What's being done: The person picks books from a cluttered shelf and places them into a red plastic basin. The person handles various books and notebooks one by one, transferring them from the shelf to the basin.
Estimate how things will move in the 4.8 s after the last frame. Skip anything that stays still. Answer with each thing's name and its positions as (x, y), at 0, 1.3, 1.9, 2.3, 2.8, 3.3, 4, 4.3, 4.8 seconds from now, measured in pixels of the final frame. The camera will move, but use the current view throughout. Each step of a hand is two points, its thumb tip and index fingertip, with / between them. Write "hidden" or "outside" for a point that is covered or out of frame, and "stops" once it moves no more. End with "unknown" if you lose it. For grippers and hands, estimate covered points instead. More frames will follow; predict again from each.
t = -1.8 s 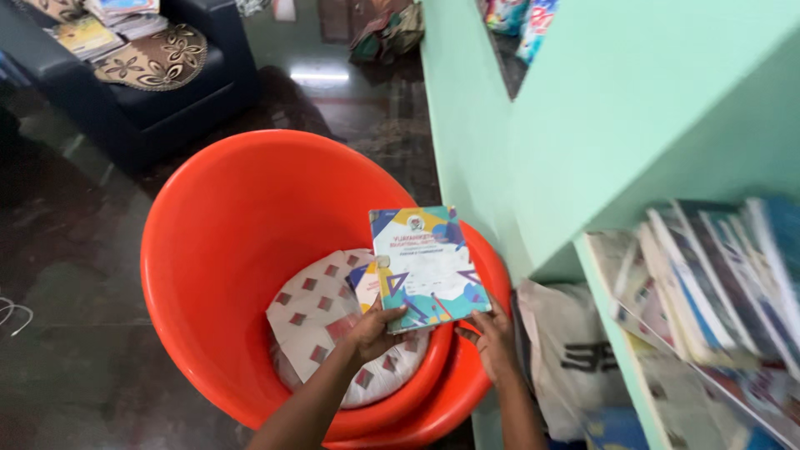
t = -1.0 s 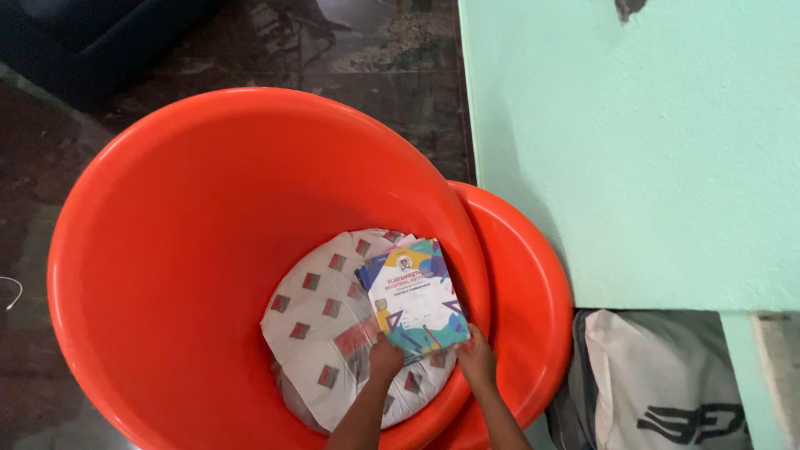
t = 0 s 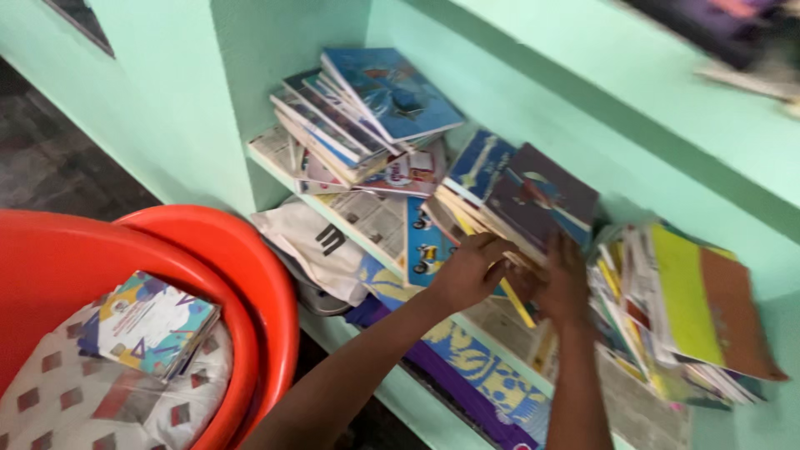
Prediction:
purple notebook with sports figure: (541, 200) (200, 234) (164, 313) (166, 311) (155, 326) (155, 326) (155, 326) (155, 326) hidden
teal and yellow elephant notebook: hidden hidden hidden hidden (524, 206) (531, 216) (395, 193) (229, 251) (180, 310)
left hand: (503, 268)/(509, 256) (194, 275)/(194, 259) (188, 358)/(182, 359) (190, 355)/(178, 359) (303, 299)/(303, 290) (497, 233)/(490, 206) (365, 220)/(362, 193) (222, 277)/(226, 263) (195, 363)/(191, 353)
right hand: (531, 262)/(556, 229) (276, 265)/(279, 252) (226, 302)/(227, 292) (242, 310)/(245, 306) (345, 276)/(341, 265) (533, 272)/(531, 246) (449, 259)/(472, 222) (302, 263)/(300, 253) (247, 309)/(244, 298)

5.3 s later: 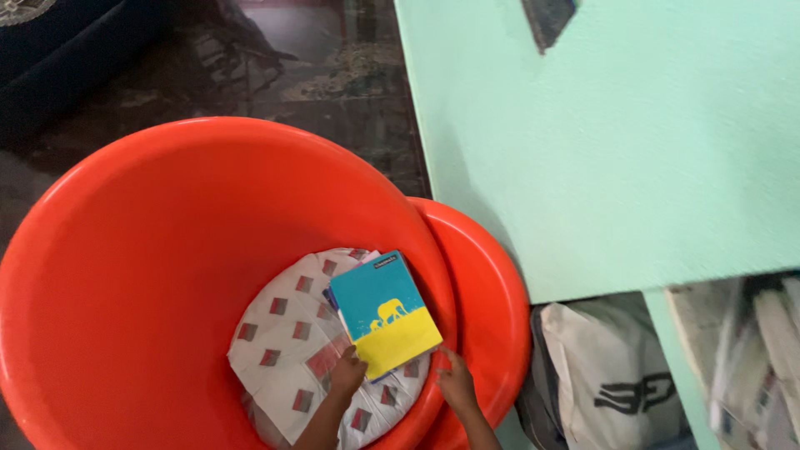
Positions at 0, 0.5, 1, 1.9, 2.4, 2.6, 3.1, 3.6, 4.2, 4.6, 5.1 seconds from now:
teal and yellow elephant notebook: (386, 314) (380, 338) stops
blue textbook numbered 317: outside outside outside outside outside outside (315, 418) (301, 389) (278, 417) stops
left hand: (367, 358)/(355, 341) (466, 399)/(467, 387) outside outside outside (439, 434)/(446, 408) (297, 412)/(298, 389) (297, 399)/(284, 380) (339, 416)/(330, 387) outside outside
right hand: (442, 374)/(445, 345) outside outside outside outside outside/(538, 439) (368, 403)/(367, 407) (365, 407)/(358, 375) (398, 423)/(399, 404) outside outside

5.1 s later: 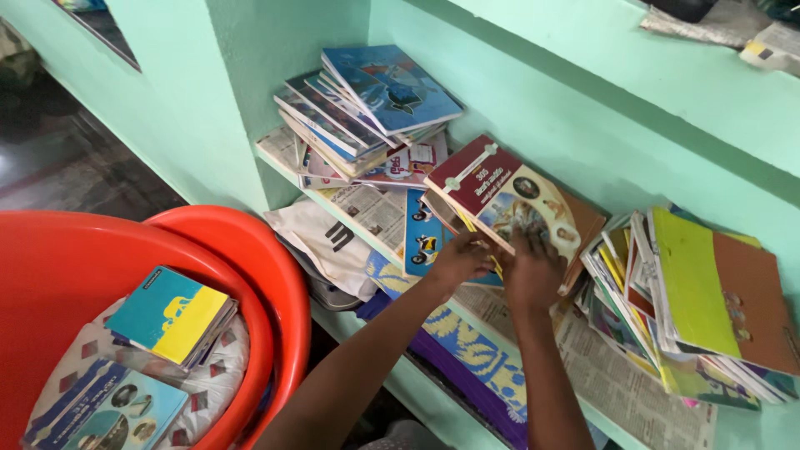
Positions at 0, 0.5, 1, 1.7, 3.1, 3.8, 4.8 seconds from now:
maroon and cream textbook numbered 305: (515, 210) (483, 236) (455, 242) (241, 261) (176, 380) (118, 409) (118, 409)
brown and yellow lion textbook numbered 318: hidden (550, 225) (550, 225) hidden hidden (512, 224) (485, 253)
left hand: (488, 249)/(487, 238) (453, 257)/(445, 236) (415, 255)/(400, 218) (207, 295)/(185, 268) (211, 395)/(200, 382) (469, 268)/(479, 239) (451, 261)/(450, 250)
right hand: (505, 248)/(519, 227) (445, 281)/(449, 272) (505, 305)/(480, 296) (299, 285)/(294, 271) (250, 352)/(248, 350) (499, 261)/(519, 241) (515, 321)/(508, 339)

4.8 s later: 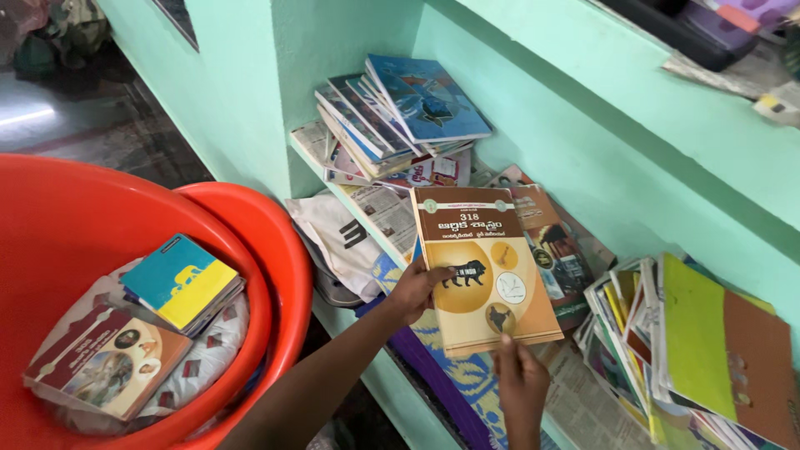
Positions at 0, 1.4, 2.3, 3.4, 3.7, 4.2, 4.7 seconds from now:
brown and yellow lion textbook numbered 318: (485, 267) (102, 306) (112, 340) (117, 346) stops
orange and green textbook numbered 319: (550, 250) hidden hidden (525, 252) (521, 246) (523, 251) (514, 249)
left hand: (451, 271)/(452, 261) (130, 350)/(126, 339) (156, 392)/(130, 383) (498, 307)/(489, 289) (499, 279)/(498, 280) (517, 287)/(515, 277) (495, 273)/(496, 244)
right hand: (506, 341)/(496, 359) (187, 310)/(189, 301) (223, 349)/(222, 340) (520, 329)/(525, 289) (521, 324)/(525, 288) (530, 337)/(535, 327) (573, 354)/(554, 339)

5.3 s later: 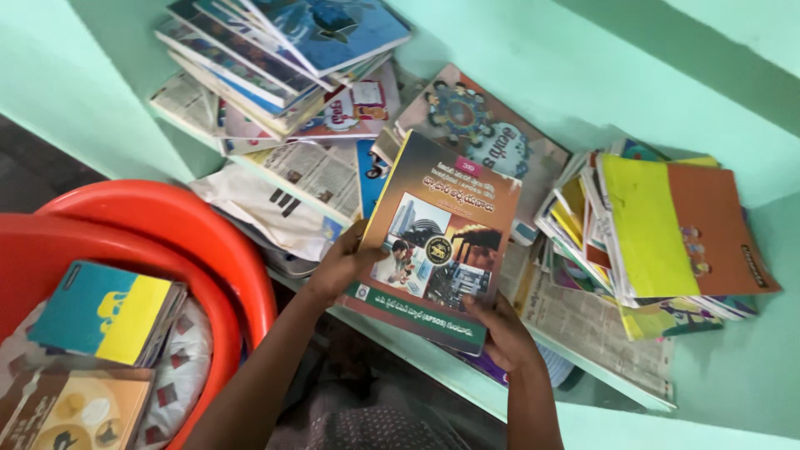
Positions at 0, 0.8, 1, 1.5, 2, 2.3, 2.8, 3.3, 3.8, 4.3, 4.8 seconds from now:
orange and green textbook numbered 319: (434, 241) (230, 267) (169, 302) (125, 302) (365, 237) (471, 234) (478, 224) (478, 221) (478, 221) (403, 213) (79, 308)
left hand: (382, 254)/(382, 226) (212, 304)/(218, 287) (171, 341)/(171, 324) (126, 333)/(133, 319) (317, 245)/(323, 226) (402, 244)/(402, 219) (406, 240)/(403, 218) (405, 238)/(395, 212) (408, 238)/(395, 203) (353, 255)/(338, 240) (136, 344)/(124, 340)
right hand: (469, 296)/(464, 282) (306, 314)/(305, 292) (252, 328)/(248, 308) (223, 337)/(221, 310) (406, 305)/(423, 275) (486, 280)/(500, 262) (492, 267)/(507, 249) (493, 265)/(507, 246) (493, 266)/(505, 254) (446, 261)/(455, 248) (179, 303)/(189, 283)

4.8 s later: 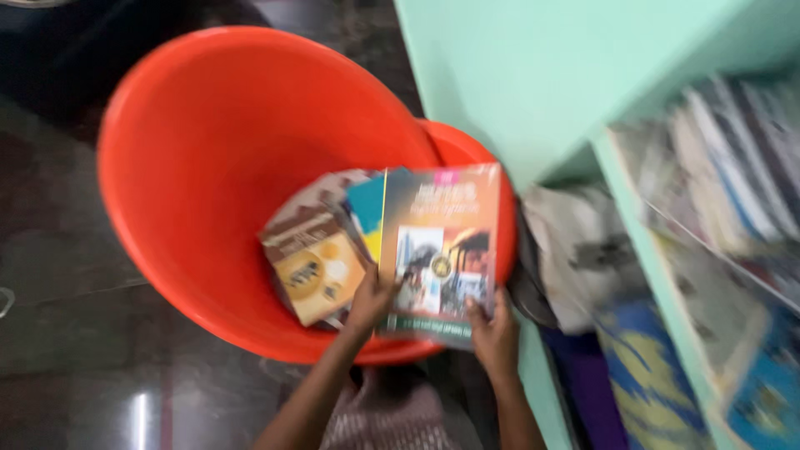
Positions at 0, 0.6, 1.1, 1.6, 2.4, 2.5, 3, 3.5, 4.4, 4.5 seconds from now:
orange and green textbook numbered 319: (438, 255) (332, 266) (315, 272) (315, 272) (315, 272) (315, 272) (315, 272) (315, 272) hidden hidden
pink Telugu copybook with circle of children: hidden hidden hidden outside outside outside (778, 419) (619, 284) (348, 265) (344, 262)
left hand: (400, 280)/(391, 266) (318, 306)/(304, 277) (377, 294)/(375, 284) outside (772, 374)/(786, 354) (748, 384)/(759, 361) outside/(660, 439) (515, 287)/(506, 251) (326, 286)/(311, 273) (325, 287)/(312, 273)
right hand: (469, 297)/(482, 285) (383, 292)/(383, 272) (420, 313)/(423, 299) outside outside outside outside (593, 353)/(618, 324) (388, 276)/(383, 261) (390, 281)/(385, 269)

